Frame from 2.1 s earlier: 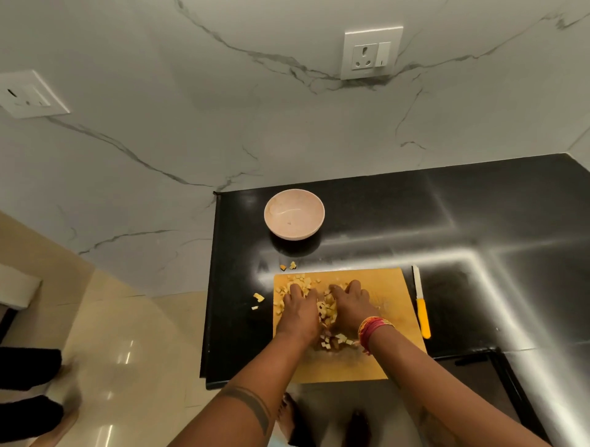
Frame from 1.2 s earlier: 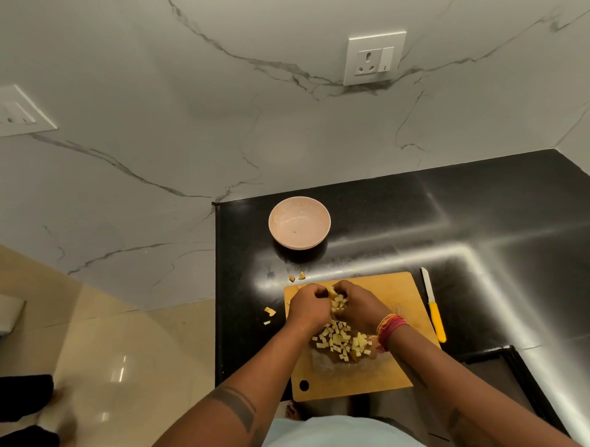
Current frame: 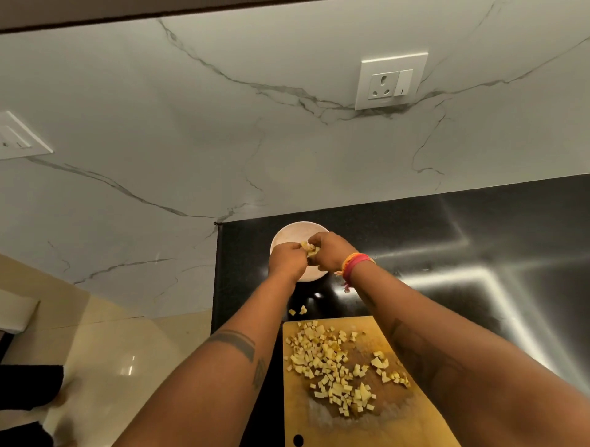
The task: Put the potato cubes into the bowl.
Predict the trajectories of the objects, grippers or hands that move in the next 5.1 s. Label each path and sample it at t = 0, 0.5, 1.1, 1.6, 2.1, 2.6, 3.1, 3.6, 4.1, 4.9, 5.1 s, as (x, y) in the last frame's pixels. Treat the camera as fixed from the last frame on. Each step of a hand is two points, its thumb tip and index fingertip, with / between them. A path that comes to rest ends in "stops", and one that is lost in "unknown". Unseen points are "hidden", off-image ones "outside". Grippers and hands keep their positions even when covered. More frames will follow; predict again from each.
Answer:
diced potato cubes: (310, 250) (329, 366) (324, 373) (318, 375) (333, 369) (335, 373) (331, 353) (331, 341) (328, 327) (305, 256) (310, 257)
left hand: (302, 255)/(307, 248) (305, 284)/(311, 272) (298, 340)/(307, 325) (291, 345)/(300, 331) (325, 388)/(306, 331) (327, 387)/(322, 337) (327, 366)/(324, 343) (327, 353)/(324, 332) (325, 338)/(321, 320) (295, 253)/(297, 240) (303, 254)/(306, 245)
right hand: (310, 261)/(309, 244) (322, 274)/(314, 270) (325, 340)/(309, 329) (315, 342)/(301, 329) (348, 389)/(347, 337) (343, 399)/(331, 333) (330, 366)/(325, 340) (332, 358)/(328, 331) (330, 346)/(328, 325) (315, 250)/(308, 242) (321, 252)/(315, 243)

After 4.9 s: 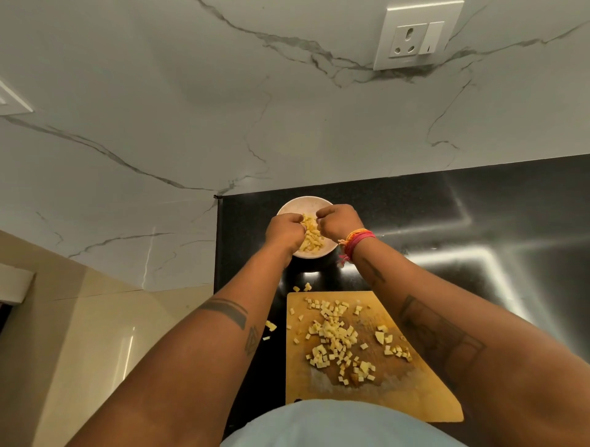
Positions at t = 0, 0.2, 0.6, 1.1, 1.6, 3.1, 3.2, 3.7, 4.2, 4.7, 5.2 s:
diced potato cubes: (312, 232) (317, 233) (336, 341) (339, 345) (339, 344) (351, 344) (350, 346) (355, 347) (353, 347) (346, 346) (341, 345)
left hand: (301, 229)/(303, 216) (310, 230)/(313, 221) (309, 303)/(313, 291) (310, 321)/(316, 304) (313, 326)/(319, 312) (358, 377)/(329, 319) (354, 372)/(328, 318) (355, 375)/(329, 320) (354, 373)/(329, 320) (327, 362)/(316, 326) (325, 373)/(315, 328)
right hand: (322, 226)/(314, 218) (328, 229)/(323, 219) (348, 298)/(337, 289) (333, 306)/(319, 295) (349, 318)/(329, 308) (367, 351)/(364, 323) (362, 348)/(355, 322) (376, 359)/(371, 334) (376, 340)/(369, 326) (374, 339)/(364, 325) (362, 379)/(353, 323)

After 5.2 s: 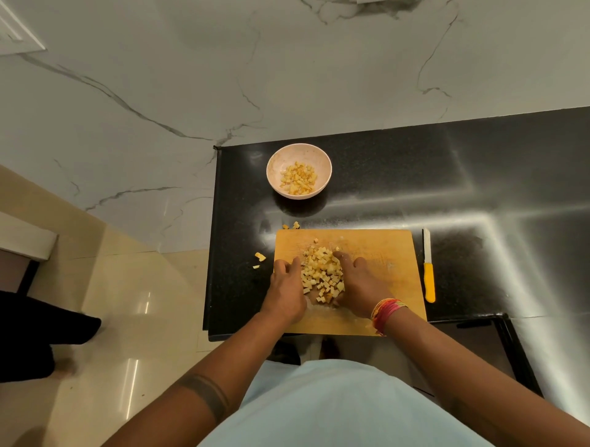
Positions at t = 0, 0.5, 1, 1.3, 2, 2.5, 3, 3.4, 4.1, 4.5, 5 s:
diced potato cubes: (323, 272) (325, 270) (324, 271) (321, 267) (322, 242) (310, 188) (298, 168) (302, 169) (320, 267) (322, 262) (321, 260)
left hand: (306, 293)/(299, 256) (319, 279)/(304, 243) (319, 293)/(310, 243) (318, 277)/(313, 250) (318, 256)/(317, 239) (305, 195)/(301, 183) (286, 169)/(288, 161) (297, 172)/(301, 165) (301, 238)/(307, 234) (320, 286)/(312, 249) (321, 269)/(317, 252)
right hand: (339, 301)/(334, 253) (337, 282)/(338, 245) (337, 294)/(320, 241) (328, 284)/(322, 250) (322, 260)/(323, 238) (308, 205)/(308, 185) (306, 164)/(307, 157) (311, 161)/(314, 160) (325, 233)/(320, 234) (336, 271)/(325, 243) (324, 270)/(319, 245)

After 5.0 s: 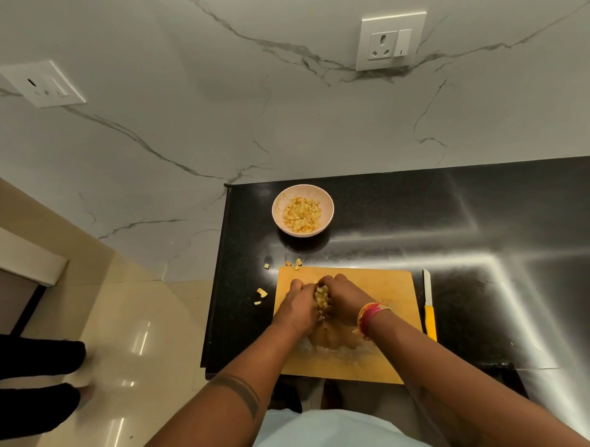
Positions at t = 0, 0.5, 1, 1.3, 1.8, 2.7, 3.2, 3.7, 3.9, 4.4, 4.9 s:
diced potato cubes: (322, 298) (320, 300) (317, 293) (318, 287) (315, 252) (305, 208) (319, 299) (322, 307) (321, 309) stops
left hand: (321, 307)/(318, 290) (319, 311)/(314, 289) (319, 307)/(313, 286) (319, 297)/(315, 281) (316, 264)/(313, 250) (298, 206)/(301, 200) (315, 295)/(315, 280) (320, 313)/(320, 291) (317, 315)/(318, 292) (315, 311)/(315, 297) (311, 309)/(313, 294)
right hand: (324, 308)/(320, 282) (324, 317)/(318, 284) (322, 306)/(320, 289) (321, 298)/(319, 288) (318, 265)/(316, 257) (312, 210)/(307, 205) (323, 287)/(313, 279) (327, 319)/(322, 297) (327, 314)/(322, 297) (333, 308)/(322, 298) (329, 309)/(320, 298)

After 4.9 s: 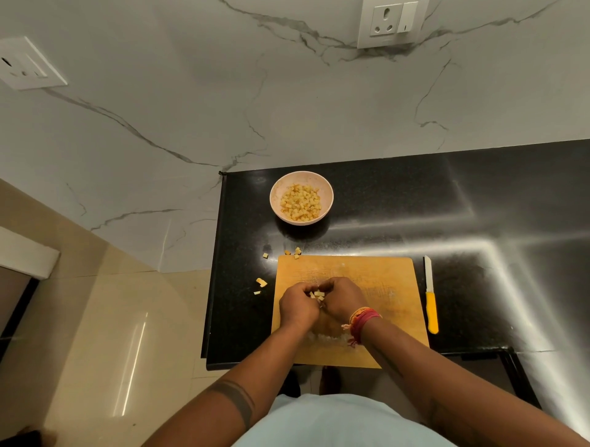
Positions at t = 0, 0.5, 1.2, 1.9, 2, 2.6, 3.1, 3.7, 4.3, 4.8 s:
diced potato cubes: (318, 297) (320, 297) (321, 294) (319, 271) (317, 261) (304, 194) (299, 198) (319, 305) (316, 304) (317, 299)
left hand: (311, 299)/(313, 283) (310, 290)/(316, 288) (309, 294)/(317, 287) (315, 267)/(317, 267) (312, 253)/(314, 252) (291, 180)/(290, 179) (306, 228)/(309, 228) (309, 296)/(311, 283) (313, 306)/(313, 291) (307, 297)/(313, 290)
right hand: (329, 298)/(321, 287) (328, 300)/(320, 292) (334, 295)/(320, 291) (320, 271)/(317, 271) (319, 258)/(315, 257) (311, 182)/(311, 182) (316, 232)/(309, 229) (321, 300)/(311, 290) (322, 305)/(315, 292) (319, 301)/(313, 294)

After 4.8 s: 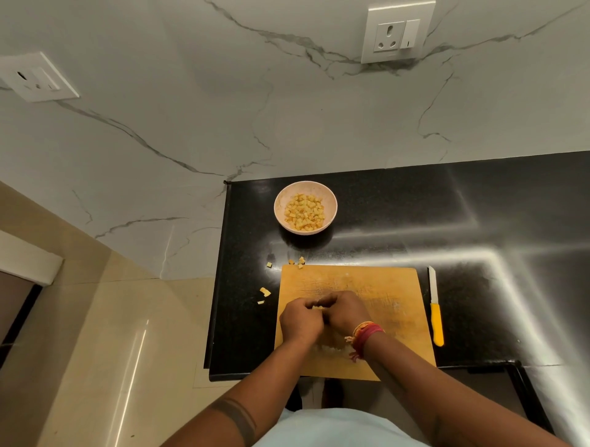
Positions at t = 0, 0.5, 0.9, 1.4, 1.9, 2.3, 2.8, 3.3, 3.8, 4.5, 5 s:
diced potato cubes: (321, 310) (318, 271) (310, 207) (303, 209) (303, 209) (303, 209) (303, 209) (305, 207) (303, 210) stops
left hand: (311, 308)/(317, 300) (313, 268)/(316, 265) (304, 204)/(306, 199) (290, 229)/(293, 227) (289, 258)/(294, 256) (290, 255)/(291, 252) (292, 259)/(294, 255) (304, 218)/(303, 214) (289, 212)/(288, 206) (258, 267)/(262, 262) (257, 291)/(258, 284)
right hand: (324, 311)/(317, 304) (319, 272)/(316, 270) (316, 207)/(312, 202) (301, 234)/(300, 235) (301, 260)/(299, 257) (305, 255)/(303, 253) (308, 254)/(306, 249) (309, 220)/(312, 217) (312, 214)/(310, 207) (281, 266)/(274, 262) (270, 287)/(264, 281)

